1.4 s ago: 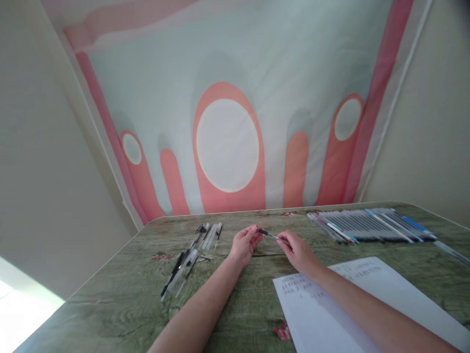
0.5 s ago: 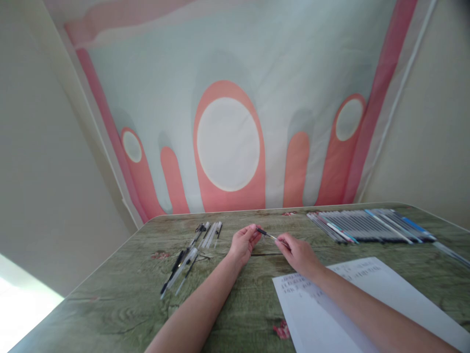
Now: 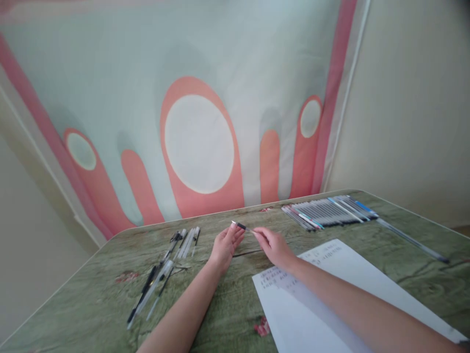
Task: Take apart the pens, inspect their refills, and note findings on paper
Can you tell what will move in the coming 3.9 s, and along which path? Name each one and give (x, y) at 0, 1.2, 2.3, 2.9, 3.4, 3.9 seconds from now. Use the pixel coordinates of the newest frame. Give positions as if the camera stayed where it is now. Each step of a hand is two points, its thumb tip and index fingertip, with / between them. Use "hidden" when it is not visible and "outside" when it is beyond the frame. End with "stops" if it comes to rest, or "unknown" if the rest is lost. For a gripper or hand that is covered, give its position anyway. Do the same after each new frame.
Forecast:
clear pen with black grip: (248, 229) (316, 238) (315, 256) stops
left hand: (237, 227)/(242, 226) outside/(323, 306) stops
right hand: (259, 236)/(255, 233) (308, 246)/(310, 250) (300, 261)/(303, 266) stops

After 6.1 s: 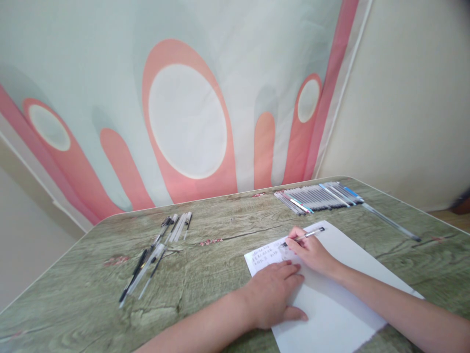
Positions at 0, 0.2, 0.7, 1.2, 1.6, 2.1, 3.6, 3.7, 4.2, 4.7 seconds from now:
clear pen with black grip: (304, 236) (303, 236) (303, 237) (304, 236) (304, 237) (304, 234) (310, 241) (309, 243) (301, 243) (306, 249)
small clear pen tip: hidden hidden hidden hidden hidden (216, 213) (261, 226) (261, 228) (266, 229) hidden
right hand: (287, 240)/(291, 245) (287, 241)/(291, 246) (287, 241)/(291, 246) (287, 241)/(291, 246) (287, 242)/(292, 246) (289, 238)/(291, 244) (301, 241)/(285, 234) (300, 243)/(284, 235) (297, 245)/(283, 234) (297, 249)/(284, 235)

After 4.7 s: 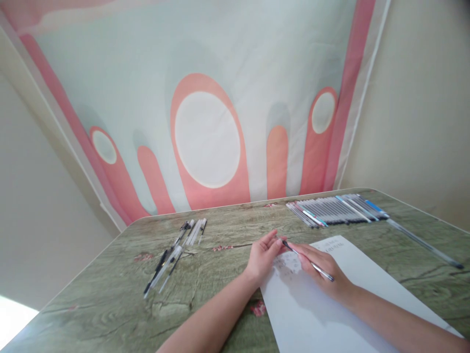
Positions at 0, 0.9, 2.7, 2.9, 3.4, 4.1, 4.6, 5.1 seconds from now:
clear pen with black grip: (306, 260) (298, 245) hidden (382, 237) stops
left hand: (280, 242)/(278, 230) (268, 233)/(265, 227) (299, 284)/(295, 265) (297, 285)/(294, 266) (278, 262)/(279, 255) (198, 231)/(201, 225) (203, 232)/(202, 226) (204, 232)/(204, 226)
right hand: (303, 261)/(290, 245) (302, 254)/(292, 246) (346, 242)/(356, 245) (295, 250)/(298, 255) (267, 227)/(267, 231) stops

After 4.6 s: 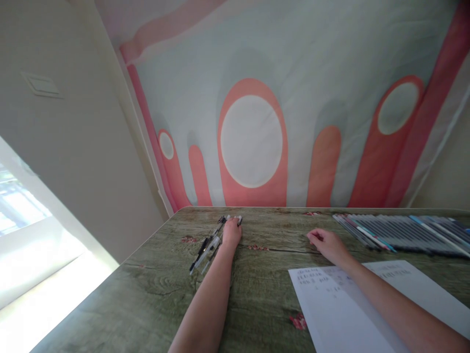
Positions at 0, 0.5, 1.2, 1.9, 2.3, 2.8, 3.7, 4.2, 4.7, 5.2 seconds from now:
translucent pen barrel: (237, 223) (237, 223) (255, 225) (283, 234) stops
thin black ink refill: hidden hidden hidden hidden (284, 242) (285, 242) (285, 242) (289, 243) (293, 223) (298, 221)
translucent pen cap: (240, 220) (240, 220) (259, 222) (288, 233) stops
left hand: (240, 226)/(239, 220) (241, 226)/(241, 221) (257, 230)/(261, 227) (287, 243)/(290, 240) (283, 240)/(285, 237) (283, 240)/(284, 234) (284, 238)/(282, 235) (281, 251)/(279, 248) (292, 236)/(292, 239) (281, 229)/(279, 229)
right hand: (310, 237)/(308, 239) (310, 236)/(308, 238) (310, 236)/(307, 239) (309, 236)/(308, 239) (309, 237)/(307, 239) (309, 237)/(307, 240) (309, 236)/(307, 240) (309, 236)/(307, 239) (303, 236)/(300, 241) (299, 239)/(296, 241)

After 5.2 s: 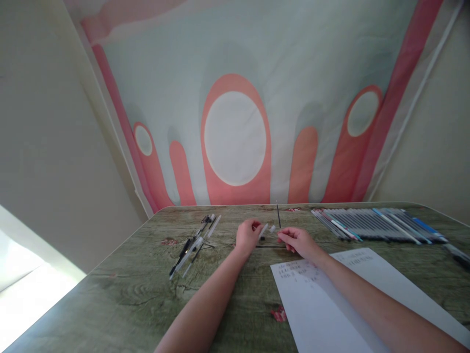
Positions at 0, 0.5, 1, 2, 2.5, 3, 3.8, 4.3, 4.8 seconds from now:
translucent pen barrel: (262, 232) (259, 231) (252, 227) (240, 219) (259, 222) (262, 221) (247, 220) (253, 220) (257, 221)
thin black ink refill: (279, 219) (277, 219) (266, 229) (265, 230) (269, 227) hidden hidden hidden hidden
small black pen end plug: (263, 238) (263, 238) (263, 238) (263, 238) (263, 238) (261, 239) (259, 241) (272, 224) (273, 222)
right hand: (280, 236)/(278, 237) (280, 236)/(278, 239) (278, 239)/(276, 244) (278, 239)/(276, 242) (280, 235)/(278, 233) (288, 227)/(284, 228) (265, 242)/(262, 245) (277, 227)/(275, 224) (279, 224)/(276, 221)

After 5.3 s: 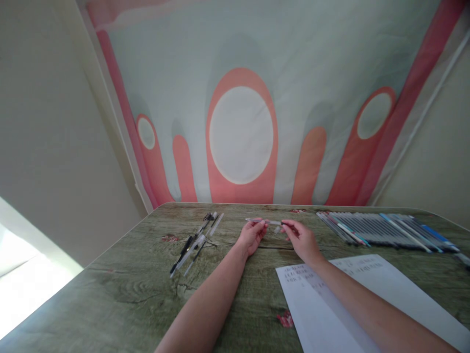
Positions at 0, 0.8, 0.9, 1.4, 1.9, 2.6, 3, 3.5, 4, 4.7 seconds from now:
right hand: (286, 227)/(282, 223) (285, 227)/(282, 224) (286, 228)/(282, 226) (287, 226)/(284, 227) (288, 226)/(285, 236) (286, 227)/(283, 230) (287, 227)/(283, 232) (288, 226)/(285, 235) stops

